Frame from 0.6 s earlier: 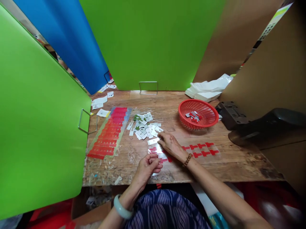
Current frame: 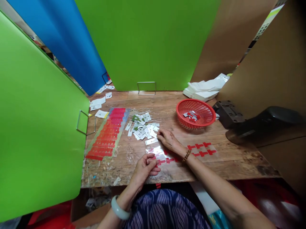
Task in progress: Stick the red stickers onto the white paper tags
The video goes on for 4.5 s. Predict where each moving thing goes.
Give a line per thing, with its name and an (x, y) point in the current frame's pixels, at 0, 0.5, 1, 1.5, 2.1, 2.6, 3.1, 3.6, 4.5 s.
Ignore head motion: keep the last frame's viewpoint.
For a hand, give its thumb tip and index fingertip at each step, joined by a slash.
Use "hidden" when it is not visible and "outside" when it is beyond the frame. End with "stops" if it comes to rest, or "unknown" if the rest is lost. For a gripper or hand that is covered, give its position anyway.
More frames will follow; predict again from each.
white paper tag: hidden hidden (153, 152) (146, 150) (148, 144) (148, 144) (148, 144) (148, 143) (154, 157)
white paper tag: (151, 141) (151, 140) (159, 154) hidden hidden hidden hidden hidden hidden
left hand: (158, 159)/(155, 156) (162, 164)/(157, 159) (155, 149)/(156, 151) (150, 149)/(148, 149) (151, 143)/(149, 143) (151, 144)/(149, 142) (151, 144)/(149, 142) (151, 144)/(149, 142) (157, 158)/(157, 155)
right hand: (160, 137)/(158, 137) (158, 138)/(159, 138) (164, 150)/(165, 150) (165, 154)/(165, 156) (160, 150)/(158, 151) (161, 151)/(158, 153) (161, 150)/(159, 153) (162, 156)/(161, 158) (164, 158)/(165, 160)

